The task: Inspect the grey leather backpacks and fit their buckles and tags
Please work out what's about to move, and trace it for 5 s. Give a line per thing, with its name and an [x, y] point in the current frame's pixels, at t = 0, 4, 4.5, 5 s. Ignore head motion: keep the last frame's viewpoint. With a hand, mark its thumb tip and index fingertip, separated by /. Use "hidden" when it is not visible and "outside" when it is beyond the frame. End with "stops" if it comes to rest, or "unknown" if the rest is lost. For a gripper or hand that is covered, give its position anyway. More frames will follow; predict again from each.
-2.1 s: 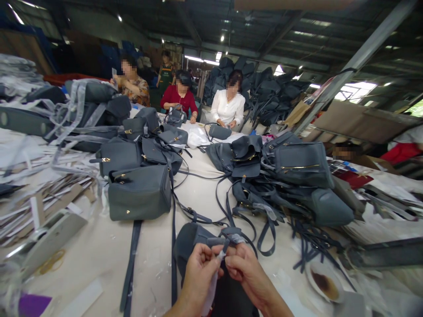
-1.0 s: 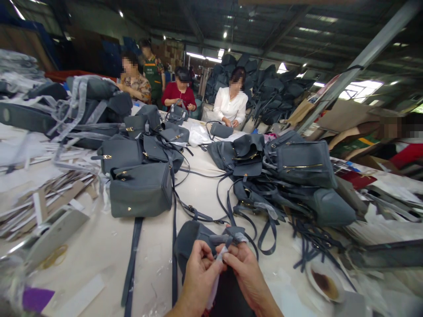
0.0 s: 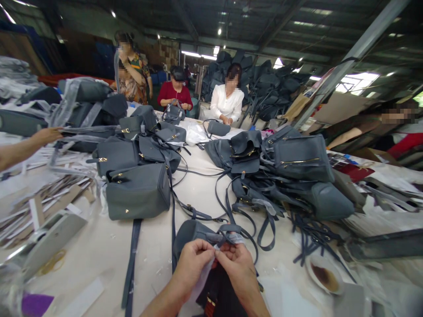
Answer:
grey leather backpack: [213, 267] [178, 147] stops
grey leather backpack: [256, 193] [239, 245] [229, 249] [218, 253]
left hand: [215, 254]/[213, 256] [217, 266]/[224, 258] unknown

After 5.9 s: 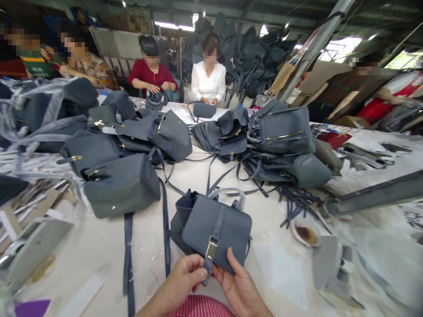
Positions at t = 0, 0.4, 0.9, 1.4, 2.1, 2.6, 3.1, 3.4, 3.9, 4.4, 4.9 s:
grey leather backpack: [213, 229] [217, 235] [218, 236] [218, 236] [220, 238] [220, 239] [215, 235] [213, 232] [212, 234] [208, 236] [208, 235]
left hand: [209, 273]/[204, 278] [205, 263]/[213, 259] [215, 271]/[217, 269] [232, 256]/[226, 259] [219, 264]/[218, 267] [228, 270]/[223, 269] [209, 254]/[212, 258] [202, 250]/[209, 258] [206, 249]/[203, 251] [201, 252]/[201, 252] [206, 255]/[207, 259]
right hand: [227, 247]/[216, 247] [231, 252]/[225, 243] [232, 253]/[226, 251] [230, 259]/[224, 247] [232, 259]/[227, 253] [232, 258]/[225, 250] unknown

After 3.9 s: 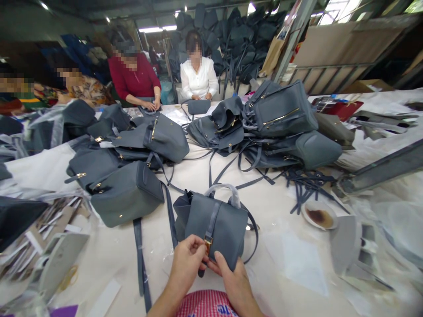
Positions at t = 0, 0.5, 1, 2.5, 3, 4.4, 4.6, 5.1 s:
grey leather backpack: [212, 230] [210, 232] [209, 231] [201, 237] [200, 237] [206, 234] [208, 237] [210, 238]
left hand: [207, 245]/[204, 247] [203, 249]/[203, 249] [208, 251]/[209, 255] [190, 229]/[193, 230] [193, 254]/[192, 254] [225, 225]/[232, 226] [228, 229]/[235, 232] [232, 230]/[239, 237]
right hand: [217, 251]/[218, 252] [214, 255]/[211, 254] [213, 252]/[214, 251] [196, 243]/[196, 234] [198, 230]/[195, 237] [238, 244]/[229, 242] [259, 232]/[251, 226] [241, 232]/[239, 235]

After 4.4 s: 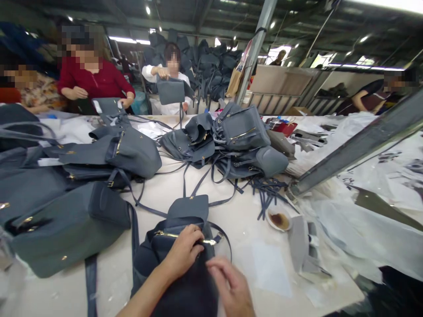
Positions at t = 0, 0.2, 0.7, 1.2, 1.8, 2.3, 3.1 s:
left hand: [198, 247]/[204, 248] [200, 252]/[208, 255] [205, 253]/[212, 260] [207, 257]/[210, 266] [208, 260]/[210, 269] [206, 253]/[206, 259] [154, 256]/[162, 253]
right hand: [210, 270]/[201, 269] [230, 250]/[223, 244] [212, 256]/[212, 258] [214, 261]/[215, 264] [217, 261]/[220, 268] [229, 278]/[227, 286] [202, 246]/[196, 247]

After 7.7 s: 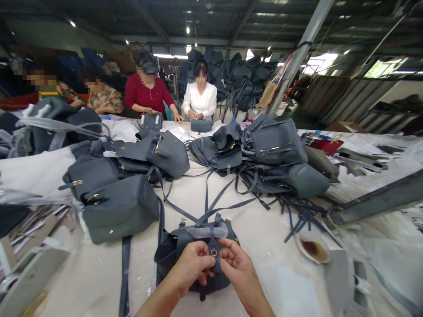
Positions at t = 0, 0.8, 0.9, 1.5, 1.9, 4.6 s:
grey leather backpack: [196, 255] [197, 256] [198, 257] [197, 258] [197, 260] [206, 242]
left hand: [215, 262]/[210, 258] [219, 266]/[211, 265] [220, 273]/[213, 268] [220, 275]/[212, 270] [222, 274]/[211, 271] [217, 254]/[209, 258]
right hand: [214, 257]/[216, 243] [218, 266]/[223, 247] [219, 266]/[224, 247] [219, 266]/[220, 252] [218, 270]/[221, 260] [295, 274]/[294, 268]

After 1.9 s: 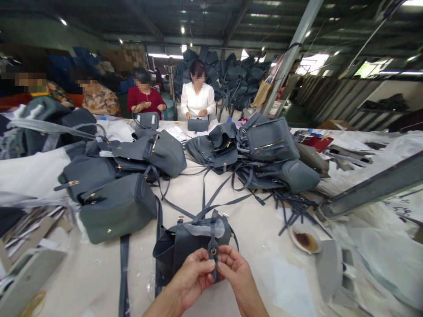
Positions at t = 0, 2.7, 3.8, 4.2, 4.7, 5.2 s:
grey leather backpack: [194, 252] [202, 235] [191, 248] [190, 248] [188, 249] hidden
white tissue wrapping sheet: [291, 285] [292, 270] [194, 265] [200, 267] [198, 265] hidden
left hand: [218, 263]/[208, 261] [213, 246]/[206, 250] [195, 246]/[193, 237] [207, 270]/[203, 256] [196, 273]/[195, 278] [184, 275]/[184, 285]
right hand: [214, 260]/[217, 252] [287, 263]/[286, 257] [208, 249]/[209, 239] [207, 248]/[210, 238] [209, 233]/[204, 232] unknown

